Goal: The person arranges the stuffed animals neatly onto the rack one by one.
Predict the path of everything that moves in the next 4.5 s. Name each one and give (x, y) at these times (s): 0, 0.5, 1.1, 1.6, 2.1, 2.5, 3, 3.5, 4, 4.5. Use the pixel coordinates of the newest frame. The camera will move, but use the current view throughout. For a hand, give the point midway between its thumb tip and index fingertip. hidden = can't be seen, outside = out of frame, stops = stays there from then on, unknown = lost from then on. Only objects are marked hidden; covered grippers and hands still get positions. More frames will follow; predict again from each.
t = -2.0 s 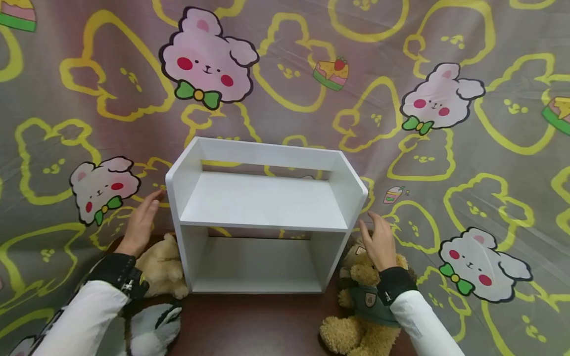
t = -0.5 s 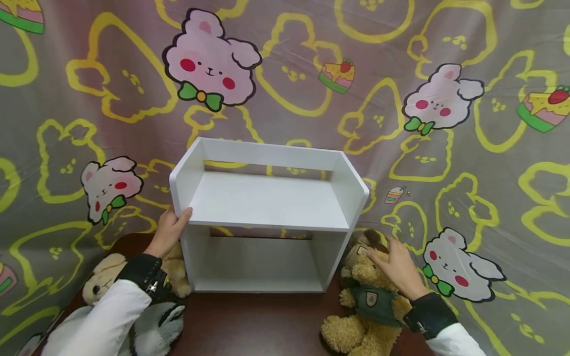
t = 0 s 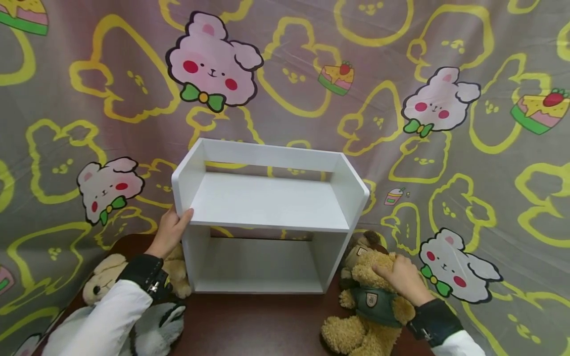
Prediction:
right hand: (386, 262) (384, 281) (378, 294) (378, 303) (379, 310) (379, 312) (386, 308) unknown

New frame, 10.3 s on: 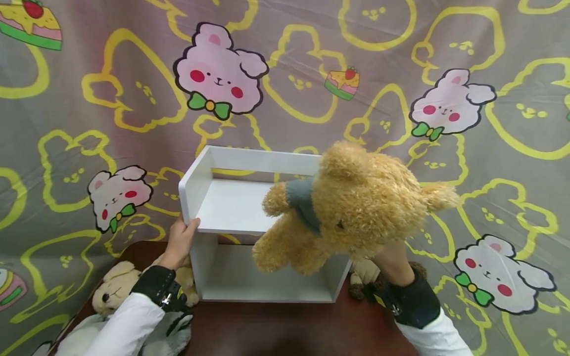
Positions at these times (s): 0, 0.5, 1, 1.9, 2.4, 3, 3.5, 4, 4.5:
tan teddy bear in a green shirt: hidden hidden hidden (276, 172) (256, 161) (242, 165) (240, 171) stops

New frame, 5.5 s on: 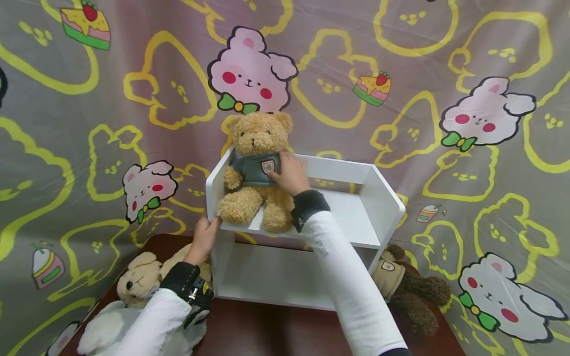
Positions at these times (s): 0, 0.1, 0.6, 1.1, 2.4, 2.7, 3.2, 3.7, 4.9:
right hand: (273, 161) (273, 161) (267, 163) (266, 182) (272, 229) (274, 242) (278, 260) (286, 276) (309, 287)

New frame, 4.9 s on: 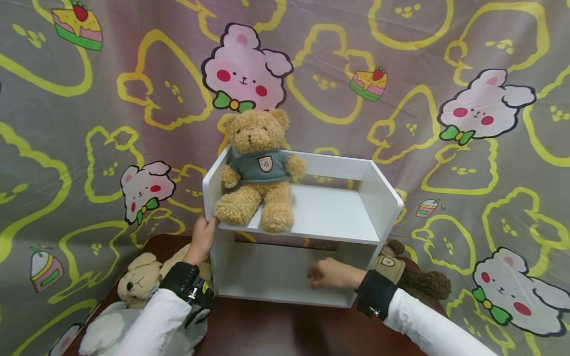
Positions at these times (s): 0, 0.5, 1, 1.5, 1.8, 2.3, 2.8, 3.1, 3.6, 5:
right hand: (308, 284) (316, 290) (322, 291) (325, 292) (331, 294) (341, 295) (352, 296) (358, 295) (367, 291) (374, 267)

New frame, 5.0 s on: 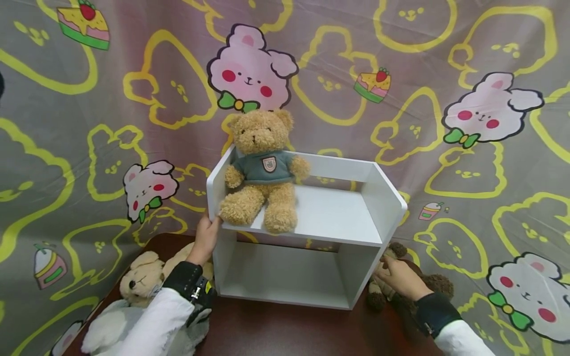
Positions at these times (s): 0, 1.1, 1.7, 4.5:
right hand: (376, 269) (382, 266) (387, 269) (387, 281)

